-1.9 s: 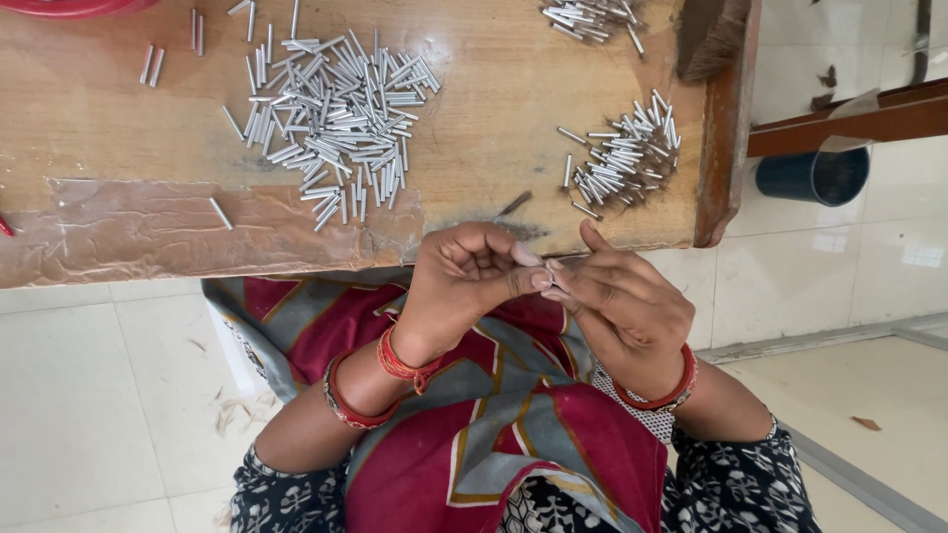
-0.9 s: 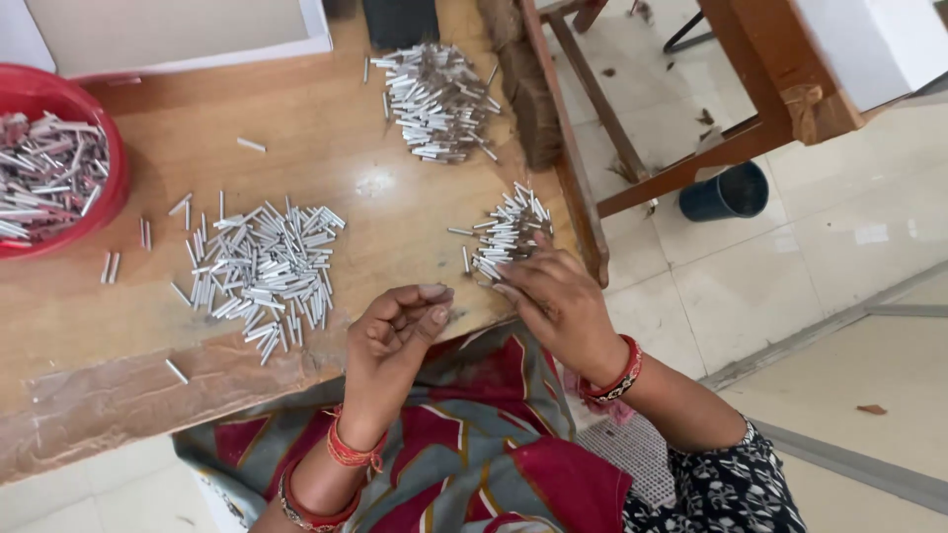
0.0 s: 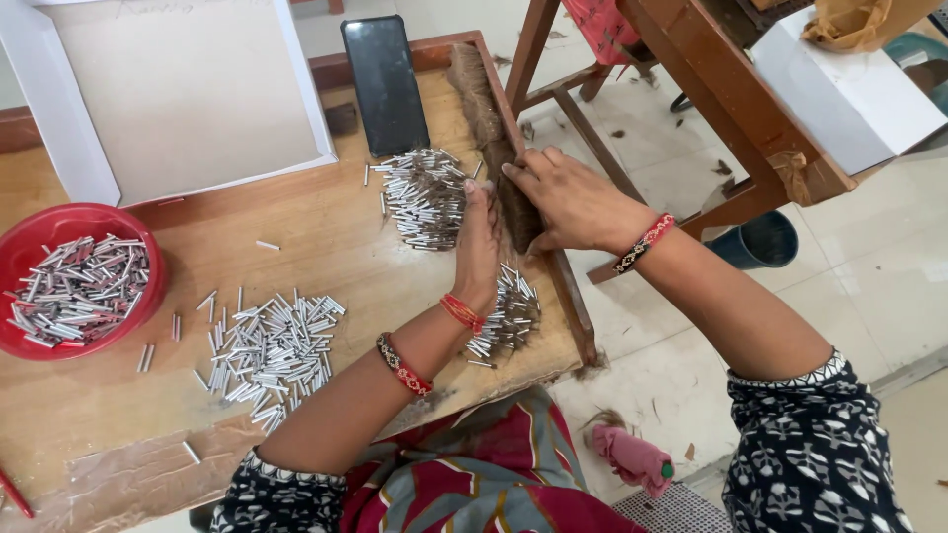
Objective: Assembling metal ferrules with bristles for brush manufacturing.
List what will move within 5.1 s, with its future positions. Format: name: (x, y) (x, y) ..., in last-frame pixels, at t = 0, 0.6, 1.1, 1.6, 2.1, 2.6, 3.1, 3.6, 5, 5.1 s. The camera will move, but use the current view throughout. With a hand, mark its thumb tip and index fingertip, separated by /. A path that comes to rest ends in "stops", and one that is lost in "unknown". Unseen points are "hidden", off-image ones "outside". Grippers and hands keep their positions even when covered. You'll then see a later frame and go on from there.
brown bristle bundle: (520, 215) (519, 216) (524, 221) (518, 225) (520, 228) (522, 232) (553, 212) (543, 225) (400, 311) (399, 312)
left hand: (465, 187)/(498, 180) (481, 190)/(509, 175) (492, 190)/(531, 195) (485, 205)/(497, 187) (501, 237)/(496, 200) (511, 243)/(508, 215) (517, 246)/(513, 218) (490, 283)/(473, 241) (413, 346)/(370, 328) (412, 345)/(373, 329)
right hand: (536, 254)/(509, 165) (537, 244)/(515, 189) (535, 241)/(523, 202) (531, 243)/(522, 211) (531, 244)/(528, 218) (533, 250)/(529, 223) (554, 231)/(550, 201) (547, 248)/(540, 218) (397, 279)/(424, 274) (403, 277)/(406, 272)

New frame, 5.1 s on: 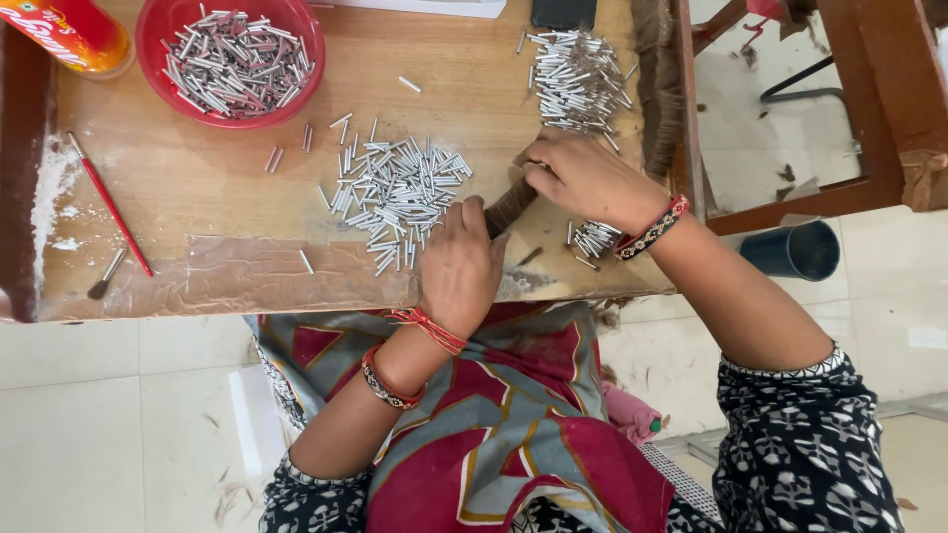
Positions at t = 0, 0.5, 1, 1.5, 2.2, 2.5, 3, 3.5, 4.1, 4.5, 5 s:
brown bristle bundle: (510, 204) (510, 205) (520, 221) (524, 242) (533, 259) (532, 256) (530, 257) (533, 262) (531, 258) (527, 231) (520, 234)
left hand: (505, 241)/(478, 210) (472, 189)/(496, 162) (479, 209)/(506, 171) (510, 268)/(492, 217) (507, 283)/(501, 227) (491, 262)/(491, 213) (524, 288)/(532, 244) (523, 285)/(530, 261) (530, 303)/(538, 242) (528, 269)/(535, 202) (515, 272)/(509, 233)
right hand: (529, 170)/(525, 166) (557, 221)/(534, 221) (535, 284)/(535, 268) (536, 281)/(515, 192) (548, 297)/(529, 224) (546, 289)/(535, 246) (545, 292)/(537, 257) (548, 298)/(542, 267) (615, 297)/(615, 252) (572, 341)/(568, 300) (539, 300)/(527, 255)

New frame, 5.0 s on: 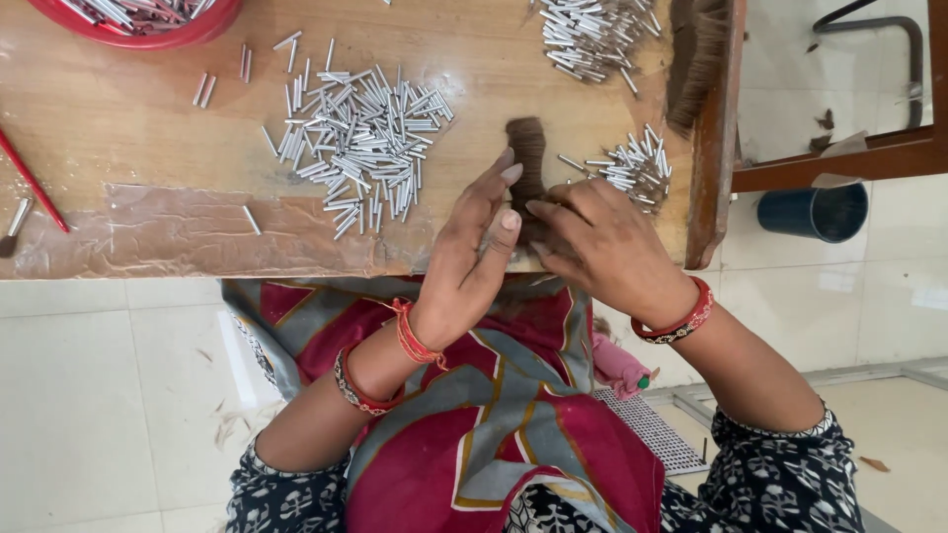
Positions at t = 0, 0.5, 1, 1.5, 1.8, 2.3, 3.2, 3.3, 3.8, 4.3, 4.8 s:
brown bristle bundle: (526, 178) (533, 192) (547, 206) (535, 198) (534, 194) (532, 187) (527, 169) (525, 171) (524, 172) (529, 171) (534, 173)
left hand: (517, 224)/(513, 175) (516, 245)/(503, 169) (525, 218)/(513, 142) (477, 196)/(483, 167) (525, 284)/(531, 208) (531, 262)/(531, 226) (528, 235)/(528, 209) (530, 241)/(525, 196) (504, 242)/(494, 203) (511, 273)/(500, 186) (516, 215)/(503, 132)
right hand: (543, 254)/(533, 203) (607, 267)/(576, 166) (612, 250)/(585, 154) (556, 265)/(565, 188) (560, 274)/(548, 224) (549, 261)/(549, 239) (611, 249)/(619, 234) (587, 278)/(595, 255) (541, 262)/(534, 226) (608, 275)/(583, 168) (618, 239)/(579, 137)

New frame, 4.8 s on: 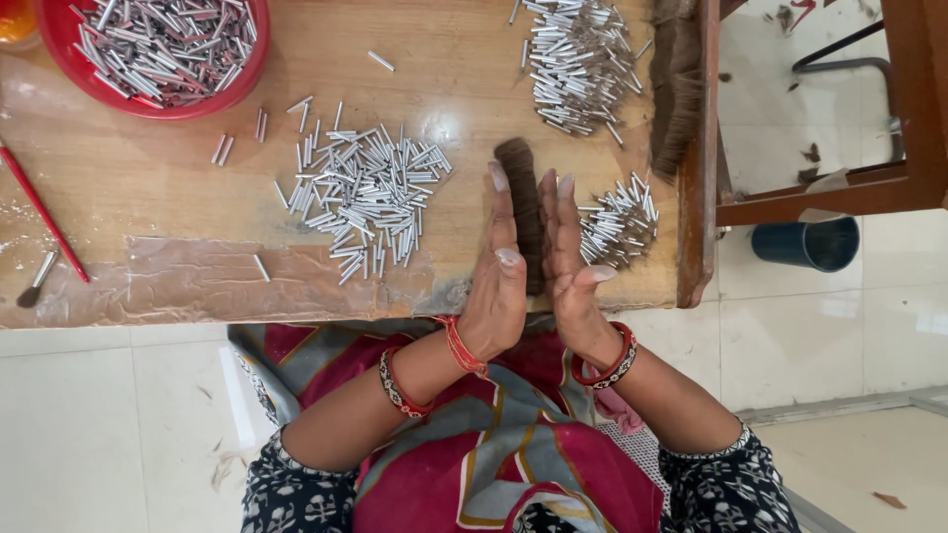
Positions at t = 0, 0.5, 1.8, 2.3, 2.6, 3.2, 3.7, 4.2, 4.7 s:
brown bristle bundle: (523, 213) (517, 222) (480, 214) stops
left hand: (507, 252)/(495, 174) (478, 292)/(485, 206) (383, 318)/(388, 291) (421, 329)/(393, 302) (439, 329)/(409, 302) (465, 313)/(432, 279) (458, 302)/(435, 277) (484, 251)/(471, 238) (525, 233)/(517, 199)
right hand: (604, 274)/(566, 178) (581, 316)/(545, 206) (575, 310)/(538, 290) (290, 259)/(262, 250) (77, 224)/(59, 204) (60, 185)/(52, 171) (518, 150)/(526, 133) (547, 166)/(547, 156) (556, 294)/(539, 278)

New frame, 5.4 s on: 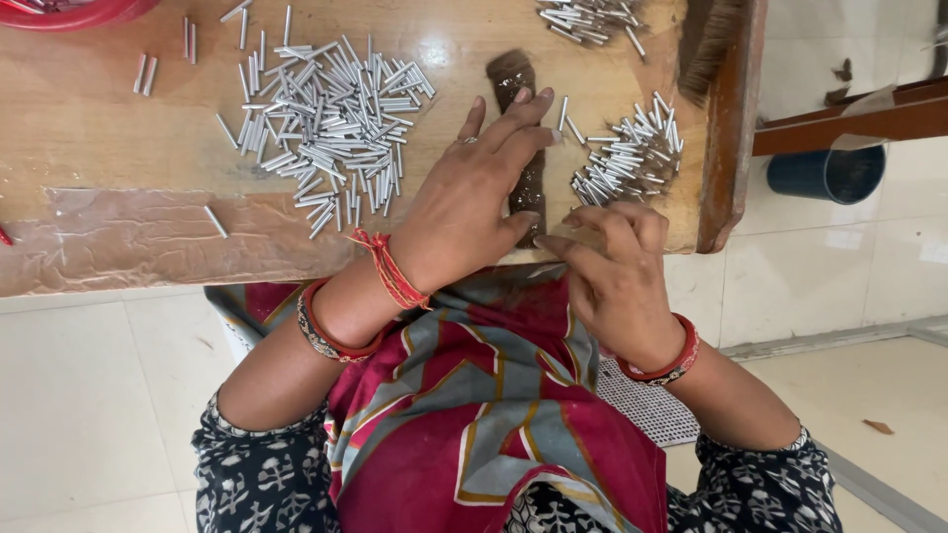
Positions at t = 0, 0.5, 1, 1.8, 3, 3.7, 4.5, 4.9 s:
silver metal ferrule: hidden hidden hidden hidden hidden (526, 261) (548, 290) (544, 280)
thin pinch of bristles: hidden hidden hidden (522, 235) (549, 260) (558, 261) hidden hidden
left hand: (522, 215)/(549, 141) (526, 221)/(551, 131) (520, 219)/(550, 130) (494, 244)/(482, 215) (444, 224)/(435, 219) (522, 280)/(528, 254) (525, 283)/(521, 271) (518, 274)/(510, 260)
right hand: (586, 268)/(544, 243) (549, 256)/(543, 241) (553, 256)/(536, 234) (544, 267)/(534, 247) (558, 278)/(545, 264) (559, 295)/(560, 287) (553, 293)/(557, 281) (558, 287)/(553, 267)

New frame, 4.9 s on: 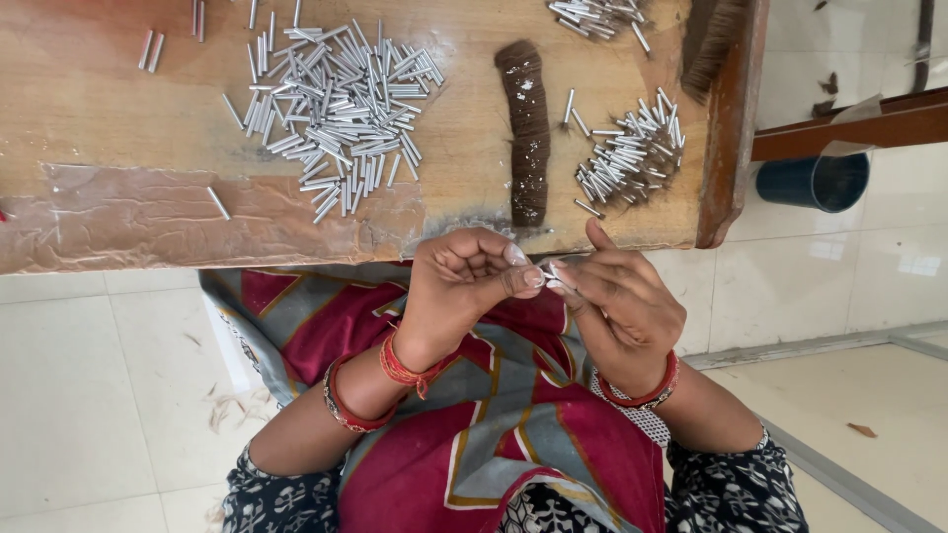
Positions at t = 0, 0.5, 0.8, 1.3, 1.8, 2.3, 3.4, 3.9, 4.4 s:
left hand: (523, 272)/(516, 258) (527, 280)/(516, 262) (533, 289)/(522, 277) (525, 212)/(529, 203) (533, 222)/(533, 202) (532, 216)/(530, 196) (522, 275)/(519, 273) (526, 280)/(531, 280) (410, 173)/(400, 161)
right hand: (563, 285)/(560, 265) (557, 305)/(563, 268) (560, 301)/(552, 279) (584, 269)/(543, 247) (555, 257)/(549, 243) (551, 257)/(547, 247) (550, 282)/(544, 274) (564, 286)/(548, 271) (569, 278)/(558, 263)

